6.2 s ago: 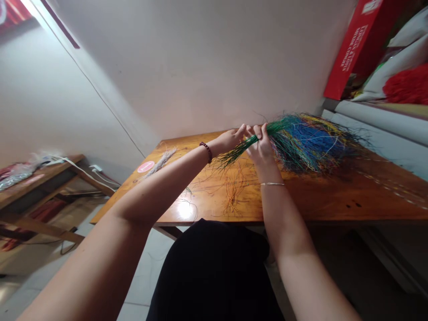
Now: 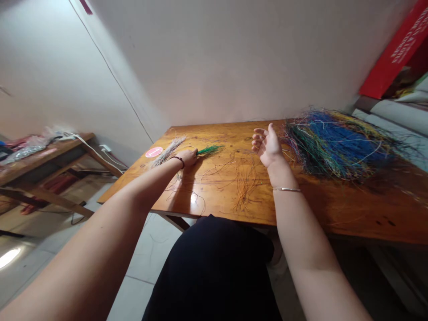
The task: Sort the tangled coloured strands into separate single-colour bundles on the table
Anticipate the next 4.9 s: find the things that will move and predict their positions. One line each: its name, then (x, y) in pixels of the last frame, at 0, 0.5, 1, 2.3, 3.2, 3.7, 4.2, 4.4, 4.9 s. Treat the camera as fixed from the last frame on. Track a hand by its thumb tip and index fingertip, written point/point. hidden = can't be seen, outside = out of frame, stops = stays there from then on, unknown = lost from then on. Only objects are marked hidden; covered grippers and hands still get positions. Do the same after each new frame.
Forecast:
single thin dark strand: hidden hidden (196, 196) (196, 196) (190, 191) (187, 184) stops
left hand: (200, 158)/(196, 156) (200, 160)/(198, 154) (205, 160)/(199, 151) (180, 205)/(185, 192) (176, 190)/(177, 192) (169, 184)/(170, 185) (169, 185)/(170, 188) (171, 188)/(171, 190) (175, 186)/(176, 187)
right hand: (274, 118)/(256, 131) (272, 119)/(255, 131) (272, 118)/(255, 132) (255, 130)/(243, 144) stops

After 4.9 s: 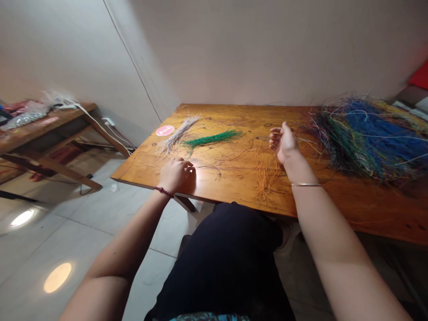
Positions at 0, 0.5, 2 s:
single thin dark strand: (205, 167) (203, 168) (198, 180)
left hand: (192, 169)/(192, 170) (185, 167)/(183, 170) (182, 176)/(185, 179)
right hand: (286, 118)/(273, 131) (285, 121)/(272, 131) (216, 183)/(213, 182)

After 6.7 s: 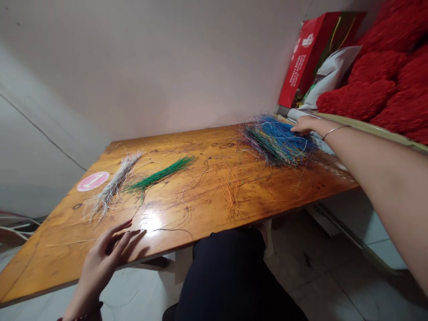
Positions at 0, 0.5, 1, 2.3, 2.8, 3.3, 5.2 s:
right hand: (289, 129)/(299, 133) (290, 129)/(295, 129) (292, 154)/(286, 151) unknown

